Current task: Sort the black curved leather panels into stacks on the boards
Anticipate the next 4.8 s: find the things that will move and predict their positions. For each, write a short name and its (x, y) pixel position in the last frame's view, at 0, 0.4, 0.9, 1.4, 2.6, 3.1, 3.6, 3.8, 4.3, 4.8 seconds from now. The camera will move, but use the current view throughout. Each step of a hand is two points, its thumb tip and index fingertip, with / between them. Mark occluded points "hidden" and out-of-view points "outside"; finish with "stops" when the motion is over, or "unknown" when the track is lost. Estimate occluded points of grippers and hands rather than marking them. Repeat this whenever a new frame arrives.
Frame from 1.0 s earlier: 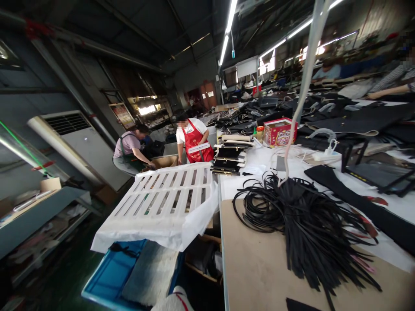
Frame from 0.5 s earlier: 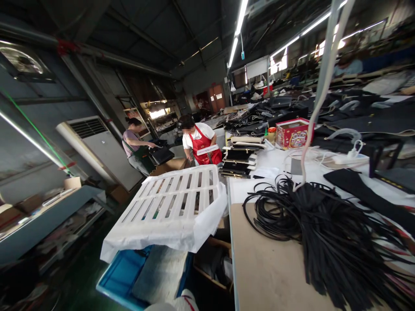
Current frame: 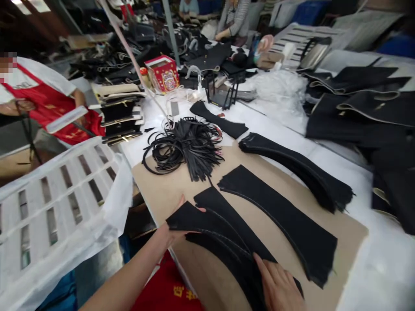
wide black curved leather panel: (217, 226) (221, 237) (230, 242) (247, 235) (289, 210) (287, 209) (289, 206) (287, 206) (284, 202) (287, 209)
left hand: (192, 204)/(206, 213) (197, 230)/(200, 220) (193, 229)/(192, 227) (210, 212)/(207, 207) (237, 182)/(236, 176) (233, 183)/(233, 174) (237, 182)/(235, 175) (243, 179)/(240, 175) (245, 183)/(239, 177) (236, 180)/(235, 171)
right hand: (269, 277)/(253, 254) (252, 288)/(249, 263) (282, 294)/(287, 291) (310, 303)/(307, 300) (332, 265)/(340, 265) unknown

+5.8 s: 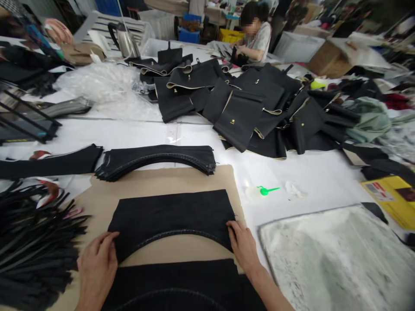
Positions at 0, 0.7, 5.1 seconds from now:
wide black curved leather panel: hidden (186, 291) (154, 300)
left hand: (114, 242)/(118, 233) (150, 280)/(157, 268) outside
right hand: (233, 229)/(226, 226) (229, 275)/(224, 266) outside

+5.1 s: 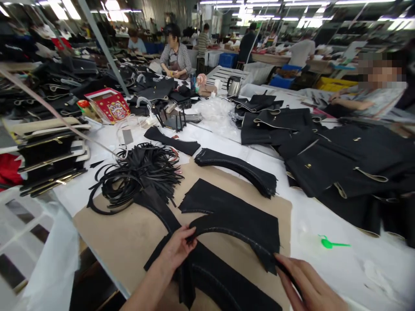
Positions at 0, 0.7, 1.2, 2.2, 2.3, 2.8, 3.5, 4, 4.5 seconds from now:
wide black curved leather panel: (235, 226) (219, 254) (219, 252) (235, 211) (236, 210) (238, 213) (230, 209) (230, 209) (238, 213)
left hand: (195, 230)/(192, 226) (186, 224)/(181, 220) (187, 224)/(181, 218) (196, 203)/(193, 202) (197, 203)/(194, 202) (192, 200)/(189, 201) stops
right hand: (272, 279)/(266, 258) (277, 301)/(277, 296) (275, 297)/(272, 287) (284, 250)/(285, 246) (281, 245)/(283, 243) (276, 247)/(282, 243) (278, 247)/(280, 242) (282, 249)/(284, 244) (276, 245)/(281, 244)

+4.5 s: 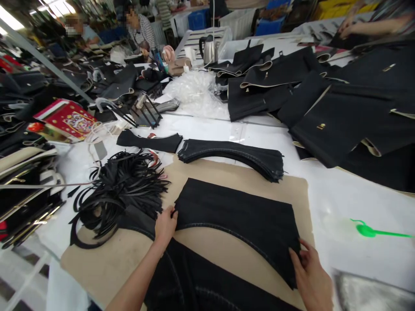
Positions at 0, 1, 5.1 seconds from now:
wide black curved leather panel: (237, 214) (231, 212) outside
stack of wide black leather panels: (237, 218) (237, 218) outside
left hand: (175, 212)/(175, 213) (192, 217)/(193, 210) outside
right hand: (291, 248)/(298, 241) (301, 252)/(297, 245) unknown

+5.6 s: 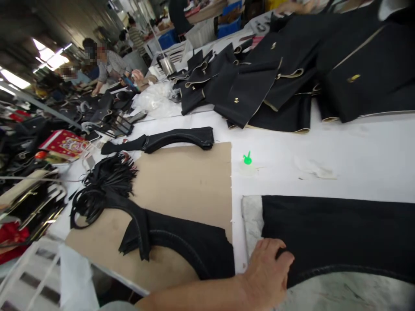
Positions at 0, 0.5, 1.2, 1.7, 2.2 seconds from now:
wide black curved leather panel: (344, 233) (258, 208) stops
stack of wide black leather panels: (344, 237) (259, 209) stops
narrow black curved leather panel: (133, 210) (133, 210) (123, 213) (115, 206) (155, 173)
left hand: (287, 273)/(293, 262) (134, 227)/(138, 221) (111, 229)/(111, 227) (104, 208)/(111, 211) (130, 178)/(130, 177)

